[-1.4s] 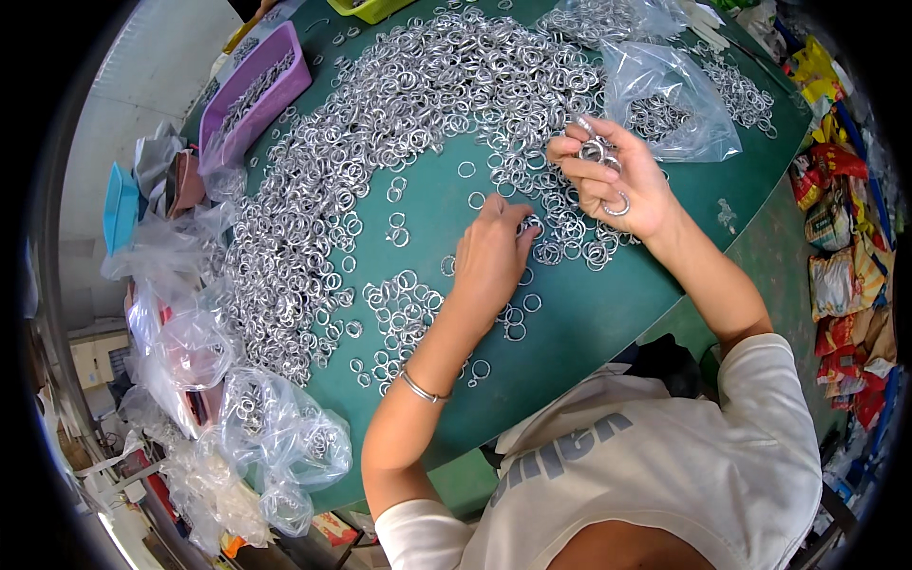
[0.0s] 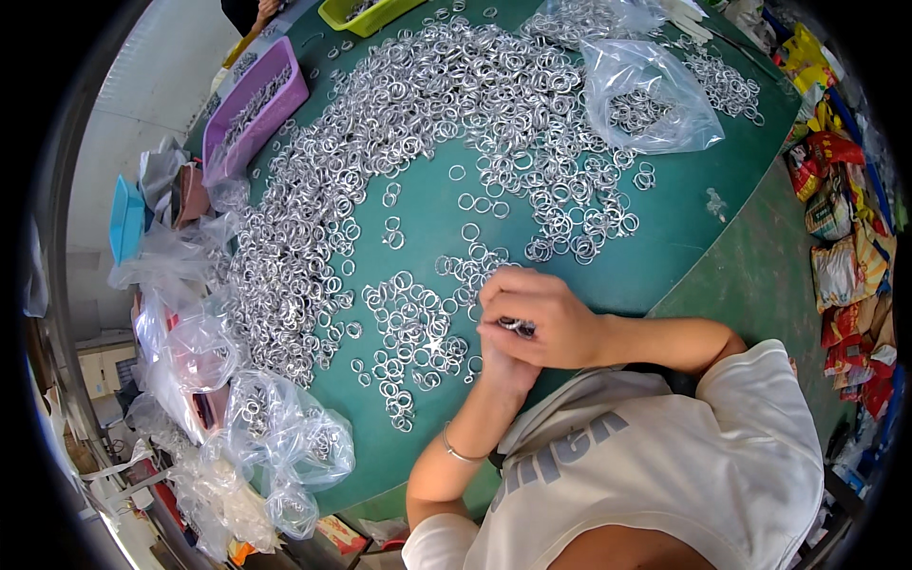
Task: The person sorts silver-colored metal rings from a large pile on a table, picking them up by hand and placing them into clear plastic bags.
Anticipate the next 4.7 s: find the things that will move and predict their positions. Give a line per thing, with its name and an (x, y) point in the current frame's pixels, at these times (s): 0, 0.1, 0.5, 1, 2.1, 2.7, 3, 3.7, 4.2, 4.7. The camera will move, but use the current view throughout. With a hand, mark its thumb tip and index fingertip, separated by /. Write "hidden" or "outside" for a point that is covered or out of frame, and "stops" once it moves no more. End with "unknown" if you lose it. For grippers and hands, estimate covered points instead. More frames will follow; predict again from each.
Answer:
handful of silver rings: (519, 328) (518, 325) (514, 317) (459, 350) (460, 365) (471, 362) (472, 347) (446, 269) (501, 329) (479, 401)
small bunch of silver rings: hidden hidden hidden hidden hidden hidden hidden (598, 176) (578, 213) (558, 249)
loose cluster of silver rings: (577, 231) (577, 231) (567, 227) (531, 260) hidden hidden hidden hidden hidden hidden
left hand: (491, 288)/(520, 273) (493, 287)/(526, 266) (496, 283)/(507, 262) (436, 315)/(452, 305) (440, 329)/(452, 324) (452, 322)/(468, 317) (472, 303)/(483, 296) (465, 266)/(458, 259) (513, 326)/(504, 311) (510, 388)/(510, 382)
right hand: (487, 332)/(493, 323) (490, 338)/(493, 328) (565, 199)/(575, 174) (509, 328)/(493, 311) (577, 213)/(568, 208) (583, 234)/(575, 223) (547, 212)/(546, 201) (596, 179)/(575, 176) (554, 299)/(558, 293) (541, 263)/(541, 259)

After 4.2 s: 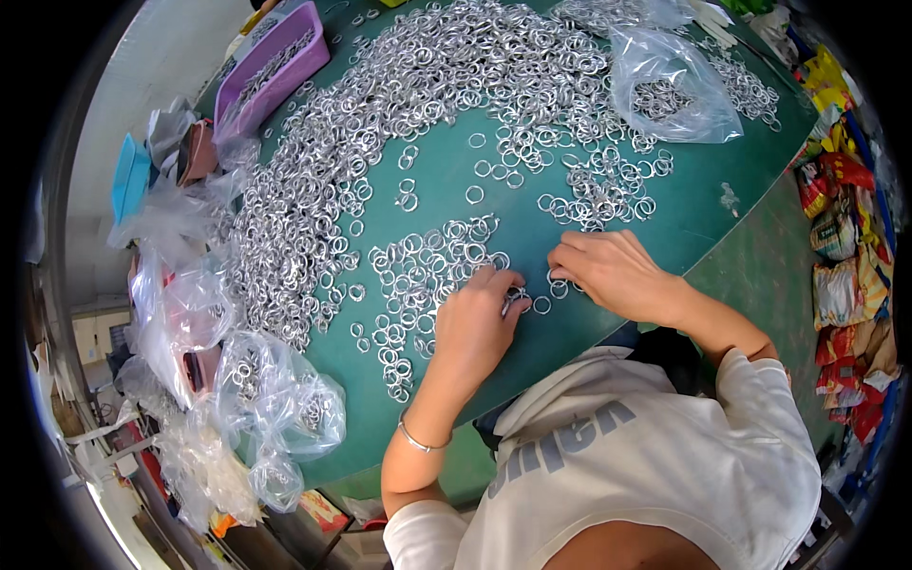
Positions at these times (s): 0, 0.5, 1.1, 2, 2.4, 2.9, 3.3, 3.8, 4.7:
handful of silver rings: (510, 301) (483, 374) (496, 383) (381, 348) (397, 380) (386, 415) (384, 406) (374, 345) (374, 367)
small bunch of silver rings: (598, 189) (575, 223) (544, 223) (459, 219) (422, 218) (424, 219) (425, 220) hidden hidden
left hand: (523, 299)/(515, 282) (515, 363)/(516, 356) (522, 372)/(528, 367) (366, 313)/(383, 327) (366, 350)/(380, 347) (375, 384)/(384, 373) (391, 384)/(382, 376) (376, 339)/(364, 332) (404, 357)/(388, 348)
right hand: (567, 274)/(571, 268) (557, 236)/(557, 232) (543, 223)/(528, 227) (434, 243)/(437, 223) (403, 212)/(425, 223) (427, 242)/(415, 221) (412, 212)/(407, 213) (415, 322)/(399, 314) (426, 298)/(422, 282)

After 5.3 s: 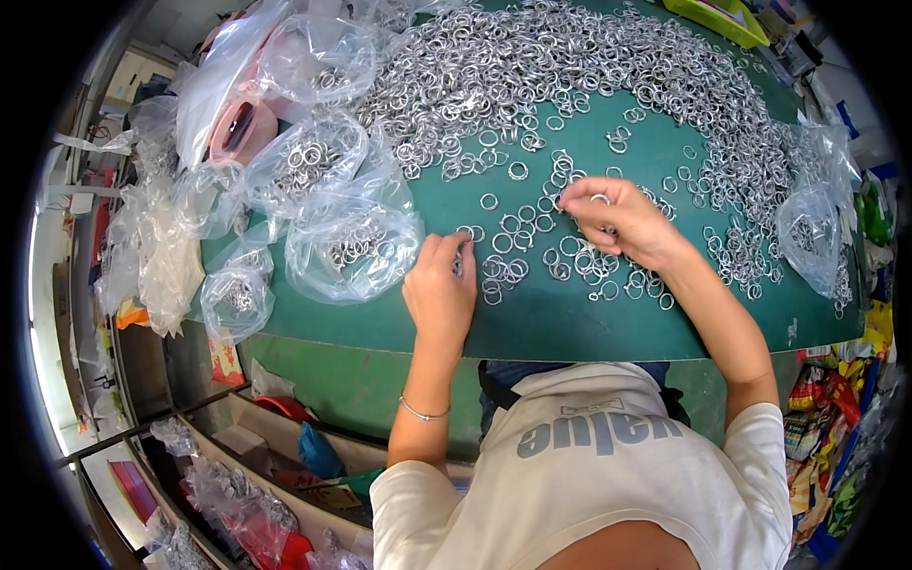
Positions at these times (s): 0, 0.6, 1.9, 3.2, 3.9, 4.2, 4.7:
handful of silver rings: (457, 264) hidden (444, 293) (550, 308) (552, 283) (409, 157) hidden
small bunch of silver rings: (600, 204) (565, 203) hidden (571, 277) hidden hidden hidden
left hand: (470, 244)/(467, 237) (518, 285)/(516, 269) (417, 255)/(449, 243) (531, 269)/(559, 262) (526, 247)/(542, 240) (377, 131)/(389, 126) (293, 57)/(293, 61)
right hand: (577, 209)/(563, 205) (528, 221)/(535, 220) (532, 281)/(521, 260) (569, 236)/(560, 267) (651, 255)/(618, 265) (622, 255)/(596, 274) (637, 246)/(614, 263)

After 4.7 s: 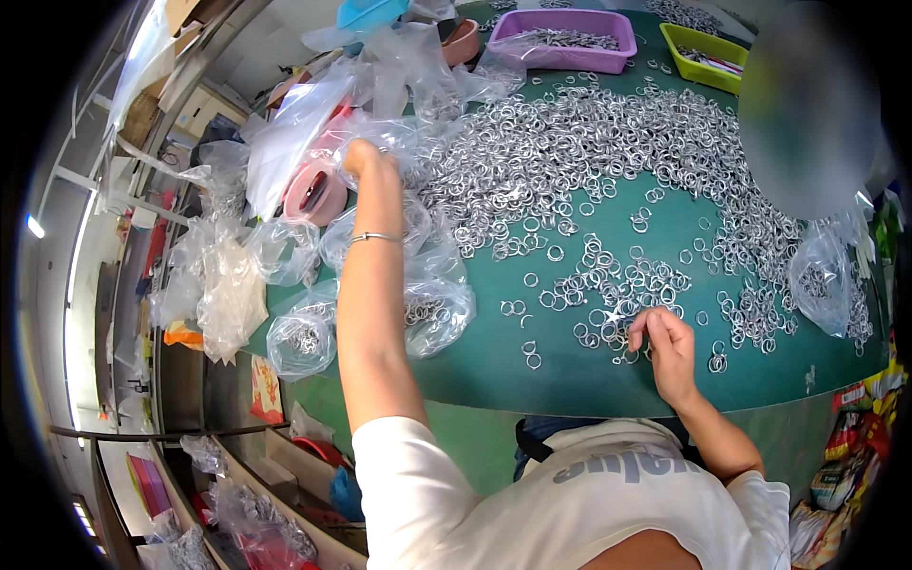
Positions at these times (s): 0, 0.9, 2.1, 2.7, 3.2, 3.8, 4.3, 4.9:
silver metal star: (613, 316) (613, 316) (613, 316) (613, 316) (613, 316) (635, 319) hidden hidden
left hand: (361, 137)/(360, 139) (418, 147)/(413, 139) (603, 327)/(608, 307) (585, 307)/(587, 301) (594, 327)/(592, 307) (624, 331)/(626, 325) (634, 305)/(640, 266) (686, 317)/(707, 285)
right hand: (651, 315)/(631, 331) (712, 343)/(719, 319) (674, 326)/(675, 315) (654, 339)/(656, 327) (664, 344)/(664, 328) (666, 344)/(661, 330) (870, 262)/(869, 264) (738, 342)/(752, 311)

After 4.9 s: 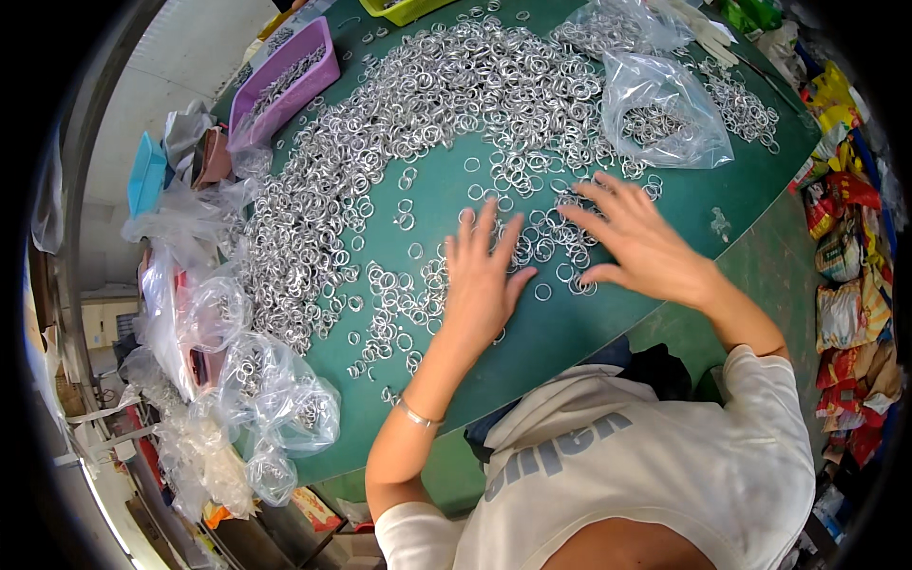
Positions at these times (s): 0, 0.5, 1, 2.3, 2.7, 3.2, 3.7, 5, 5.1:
tangled linked silver rings: hidden hidden hidden hidden (481, 231) (467, 262) (460, 276) (453, 299) (457, 305)
clump of silver rings: (559, 235) (557, 258) (593, 206) hidden hidden hidden hidden hidden hidden
left hand: (516, 265)/(514, 223) (433, 275)/(431, 249) (430, 229)/(408, 186) (466, 313)/(459, 281) (447, 310)/(436, 279) (469, 281)/(459, 264) (462, 292)/(453, 274) (444, 317)/(439, 310) (446, 320)/(442, 315)
right hand: (590, 254)/(582, 215) (557, 244)/(549, 233) (607, 190)/(601, 166) (487, 207)/(482, 199) (482, 225)/(481, 224) (463, 258)/(477, 264) (459, 259)/(478, 276) (461, 296)/(486, 312) (462, 296)/(486, 314)

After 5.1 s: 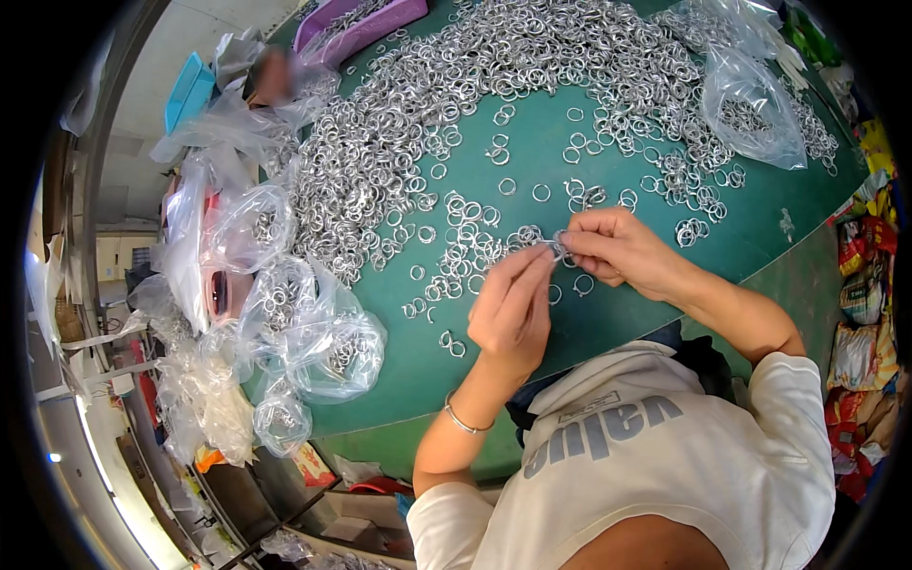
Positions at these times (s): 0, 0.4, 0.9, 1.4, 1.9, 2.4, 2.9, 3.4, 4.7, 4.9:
tangled linked silver rings: (559, 245) (552, 247) (554, 252) (556, 263) (552, 265) (556, 275) (550, 287) (554, 299) hidden hidden
left hand: (544, 260)/(546, 251) (559, 270)/(552, 257) (544, 268)/(548, 260) (542, 272)/(542, 260) (534, 276)/(539, 251) (541, 276)/(543, 261) (534, 284)/(540, 272) (536, 291)/(541, 281) (520, 290)/(498, 246) (529, 305)/(533, 278)
right hand: (563, 237)/(584, 261) (556, 241)/(570, 262) (561, 239)/(571, 267) (562, 252)/(582, 273) (561, 255)/(579, 276) (561, 265)/(574, 287) (560, 286)/(571, 293) (561, 294)/(577, 297) (793, 110)/(785, 98) (675, 194)/(649, 191)

